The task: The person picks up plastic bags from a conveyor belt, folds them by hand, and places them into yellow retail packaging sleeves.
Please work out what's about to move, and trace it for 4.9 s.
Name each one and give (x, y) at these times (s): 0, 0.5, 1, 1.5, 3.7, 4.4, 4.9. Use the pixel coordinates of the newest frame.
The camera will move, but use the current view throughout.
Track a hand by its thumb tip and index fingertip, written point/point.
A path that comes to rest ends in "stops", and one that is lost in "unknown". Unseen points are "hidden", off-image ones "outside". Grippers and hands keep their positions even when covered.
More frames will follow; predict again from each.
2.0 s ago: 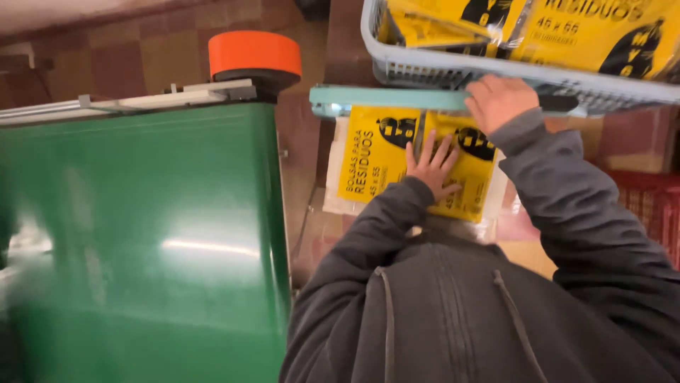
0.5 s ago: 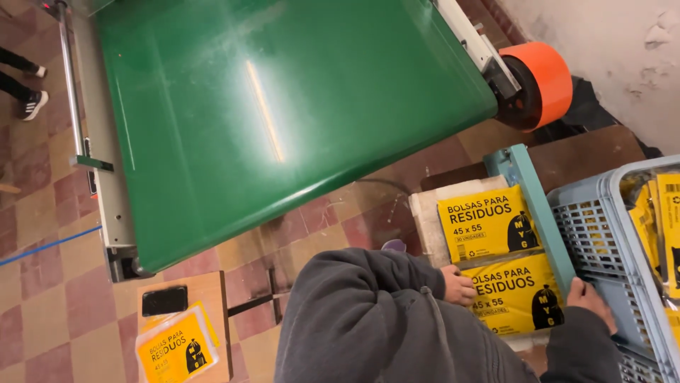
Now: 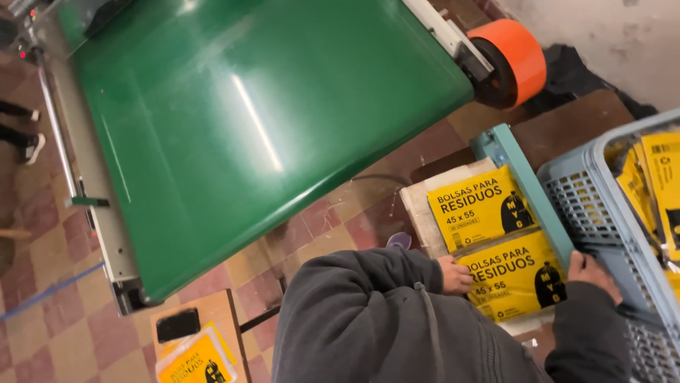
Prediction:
teal heat sealer arm: (542, 211) (546, 220) (551, 225) (556, 213) (556, 213) hidden hidden
stack of black plastic bags: hidden hidden hidden hidden (154, 178) (125, 172) (140, 179)
left hand: (461, 290)/(464, 289) (474, 269)/(480, 261) (485, 216)/(483, 175) (484, 208)/(479, 180) (293, 243)/(275, 220) (218, 232)/(195, 212) (160, 247)/(159, 240)
right hand: (575, 250)/(584, 255) (576, 254)/(582, 258) (577, 256)/(585, 261) (540, 291)/(569, 298) unknown

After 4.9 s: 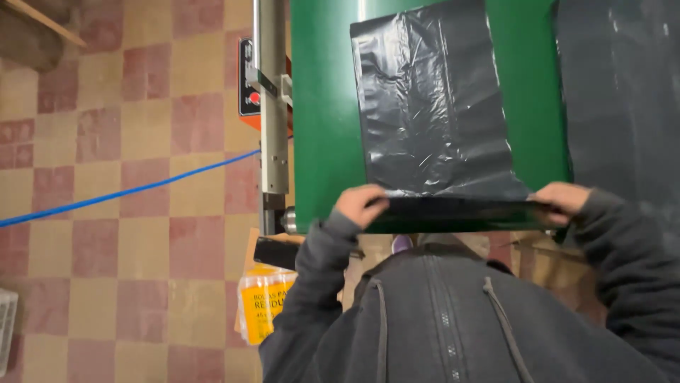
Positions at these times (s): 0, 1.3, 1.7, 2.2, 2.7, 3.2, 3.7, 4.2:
stack of black plastic bags: (438, 122) (442, 116) (440, 124) (430, 161) (462, 174) (459, 169) (457, 153) (457, 153)
stack of black plastic bags: (625, 106) (625, 106) (625, 106) (625, 106) (625, 106) (617, 161) (641, 109) (594, 85)
left hand: (385, 201)/(384, 192) (359, 117)/(356, 118) (417, 104)/(411, 78) (392, 213)/(382, 168) (421, 156)/(425, 165) (475, 180)/(480, 147) (634, 196)/(664, 178) (590, 98)/(574, 99)
right hand: (526, 196)/(540, 211) (501, 128)/(490, 114) (431, 109)/(434, 83) (446, 176)/(455, 141) (470, 219)/(459, 207) (608, 241)/(567, 223) outside outside

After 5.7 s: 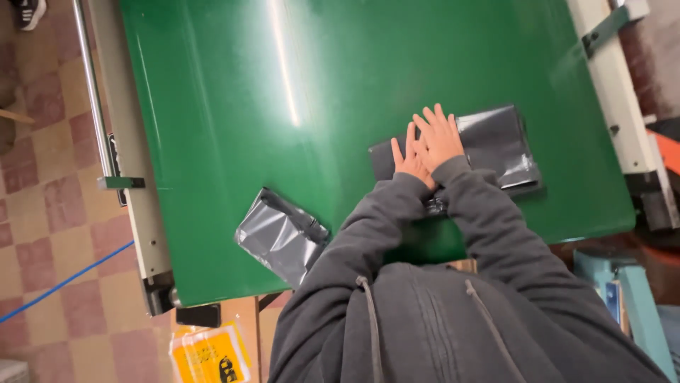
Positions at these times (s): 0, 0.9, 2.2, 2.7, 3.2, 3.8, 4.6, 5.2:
stack of black plastic bags: (462, 157) (481, 189) hidden hidden (417, 209) (423, 232) (381, 226) (387, 237)
yellow printed packaging sleeve: (210, 357) (210, 357) (222, 345) (237, 323) (245, 226) (372, 134) (368, 136) (399, 162)
left hand: (444, 165)/(437, 130) (442, 147)/(443, 178) (236, 344)/(234, 343) (228, 341)/(228, 342) (235, 260)/(230, 257) (384, 189)/(381, 177) (368, 196)/(362, 189) (355, 230)/(354, 230)
right hand: (420, 144)/(422, 119) (482, 237)/(478, 229) unknown

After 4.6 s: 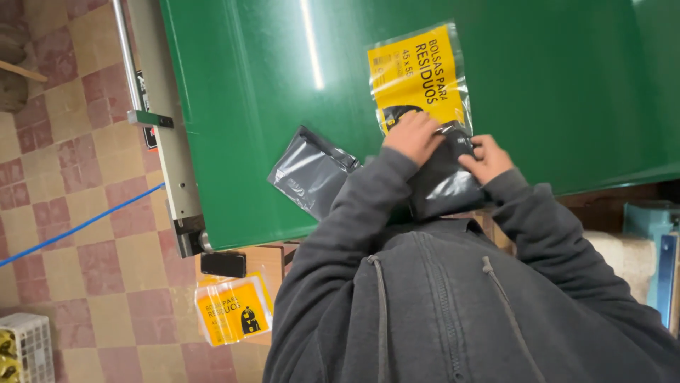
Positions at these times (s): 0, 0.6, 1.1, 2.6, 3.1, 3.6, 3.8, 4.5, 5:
stack of black plastic bags: (312, 172) (312, 172) (312, 172) (312, 172) (312, 172) (326, 197) (351, 195) (378, 185) (348, 206)
stack of black plastic bags: (444, 172) (452, 184) (458, 122) hidden hidden hidden hidden hidden hidden
yellow printed packaging sleeve: (419, 85) (442, 117) (457, 107) hidden hidden hidden (446, 120) stops
yellow printed packaging sleeve: (234, 310) (234, 310) (234, 310) (222, 321) (227, 313) (222, 317) (215, 294) (284, 145) (283, 143)
left hand: (437, 136)/(430, 128) (410, 179)/(407, 181) (404, 159)/(407, 168) (256, 307)/(253, 305) (259, 304)/(253, 305) (236, 304)/(234, 304) (223, 289)/(221, 289) (328, 165)/(321, 161) (336, 168)/(325, 154)
right hand: (461, 158)/(471, 145) (493, 158)/(493, 166) (521, 97)/(527, 114) unknown

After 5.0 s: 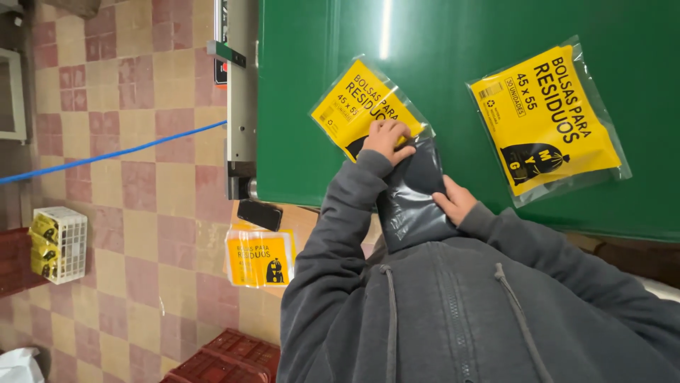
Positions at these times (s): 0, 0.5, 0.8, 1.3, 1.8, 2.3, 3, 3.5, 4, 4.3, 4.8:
stack of black plastic bags: (414, 194) (388, 194) (385, 189) (381, 183) (394, 191) (427, 189) (558, 76) hidden hidden hidden hidden
yellow printed packaging sleeve: (368, 113) (334, 109) (340, 110) (370, 114) (385, 129) (408, 165) (596, 64) (608, 85) (577, 108) (573, 107) (669, 247)
left hand: (414, 151)/(406, 135) (395, 132)/(395, 127) (375, 163)/(369, 156) (346, 173)/(346, 175) (361, 171)/(358, 177) (369, 199)/(366, 215) (456, 85)/(457, 120) (516, 126)/(507, 143) (583, 145)/(574, 92) (585, 159)/(575, 98) (598, 240)/(638, 162)
right hand: (434, 194)/(436, 177) (402, 190)/(407, 174) (407, 163)/(415, 154) (421, 166)/(422, 168) (437, 178)/(439, 180) (481, 179)/(478, 187) (649, 55)/(640, 71) (666, 72)/(661, 86) (621, 149)/(619, 156) (598, 154)/(604, 158) (641, 263)/(646, 261)

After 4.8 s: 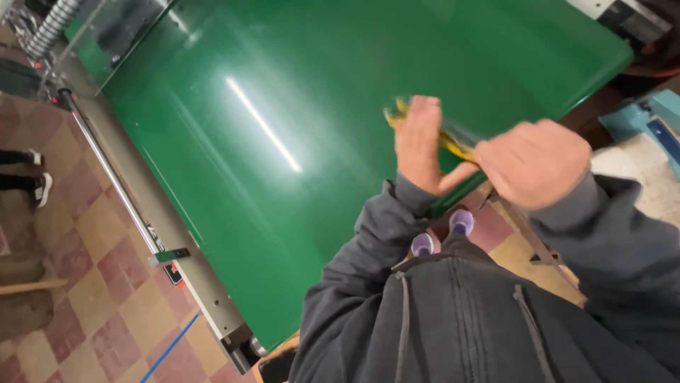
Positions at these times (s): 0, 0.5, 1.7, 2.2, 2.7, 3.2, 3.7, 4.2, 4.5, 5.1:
yellow printed packaging sleeve: hidden hidden (619, 213) (613, 200) (624, 199) (621, 199) (675, 187) outside stops
yellow printed packaging sleeve: (441, 136) (644, 285) outside outside outside outside outside outside outside outside
left hand: (473, 161)/(436, 108) (613, 240)/(624, 227) (671, 153)/(651, 150) (667, 137)/(646, 135) outside/(655, 135) (679, 132)/(648, 138) outside outside outside outside
right hand: (484, 153)/(483, 150) outside outside outside outside outside outside outside outside outside

